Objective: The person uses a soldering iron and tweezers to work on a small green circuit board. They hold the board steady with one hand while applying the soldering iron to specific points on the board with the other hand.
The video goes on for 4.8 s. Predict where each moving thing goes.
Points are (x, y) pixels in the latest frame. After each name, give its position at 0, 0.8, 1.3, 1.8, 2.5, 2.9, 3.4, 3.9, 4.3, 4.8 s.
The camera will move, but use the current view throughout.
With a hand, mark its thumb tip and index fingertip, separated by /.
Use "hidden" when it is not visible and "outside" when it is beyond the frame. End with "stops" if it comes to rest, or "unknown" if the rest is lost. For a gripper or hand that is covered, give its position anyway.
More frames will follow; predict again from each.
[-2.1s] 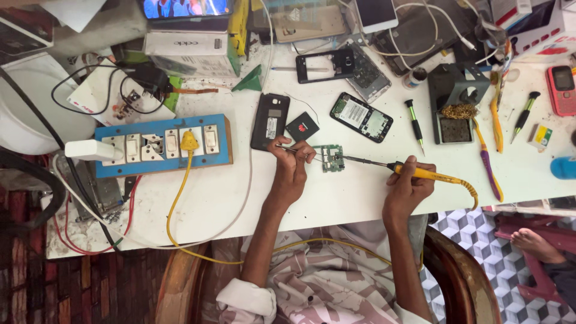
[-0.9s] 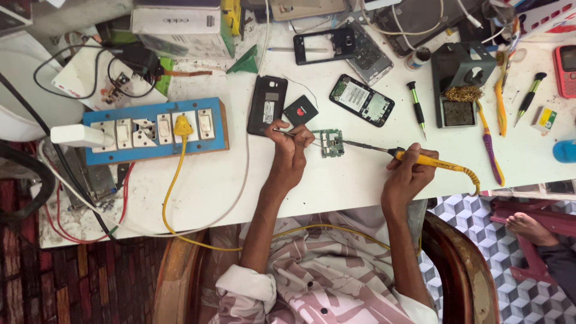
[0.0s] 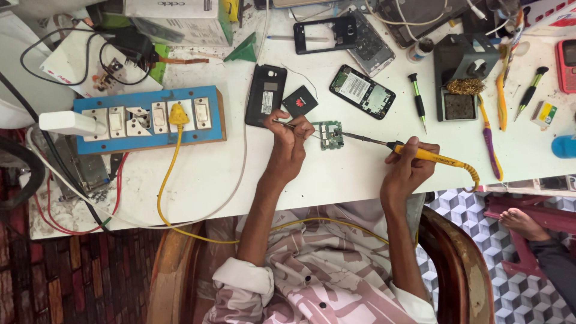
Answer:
left hand: (301, 125)/(293, 121) (299, 125)/(292, 121) (299, 126)/(293, 117) (302, 124)/(295, 115) (307, 127)/(296, 113) (305, 130)/(297, 119) (306, 131)/(288, 111) (304, 131)/(293, 113) (303, 130)/(282, 110) (302, 129)/(290, 114)

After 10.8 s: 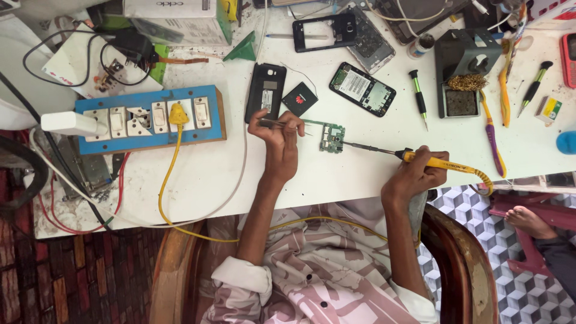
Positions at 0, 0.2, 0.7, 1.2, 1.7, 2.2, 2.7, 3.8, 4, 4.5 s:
yellow soldering iron: (417, 159) (416, 159) (412, 168) (403, 157) (414, 162) (414, 161) (416, 162) (412, 160) stops
metal tweezers: (282, 124) (278, 124) (309, 126) (302, 109) (302, 137) (302, 137) (302, 139) (304, 134) (305, 135) (301, 134)
small green circuit board: (332, 138) (332, 138) (333, 159) (328, 149) (330, 150) (329, 147) (331, 148) (329, 144) stops
left hand: (292, 121)/(277, 112) (288, 118)/(273, 111) (320, 126)/(311, 114) (315, 108)/(304, 93) (311, 136)/(305, 125) (310, 137)/(305, 124) (313, 138)/(305, 127) (315, 134)/(307, 120) (316, 134)/(309, 121) (311, 134)/(304, 126)
right hand: (425, 147)/(421, 162) (424, 147)/(421, 162) (426, 151)/(421, 169) (410, 142)/(404, 156) (427, 148)/(418, 161) (428, 147)/(419, 159) (429, 148)/(420, 162) (424, 145)/(417, 160) (421, 148)/(417, 163) (422, 149)/(417, 163)

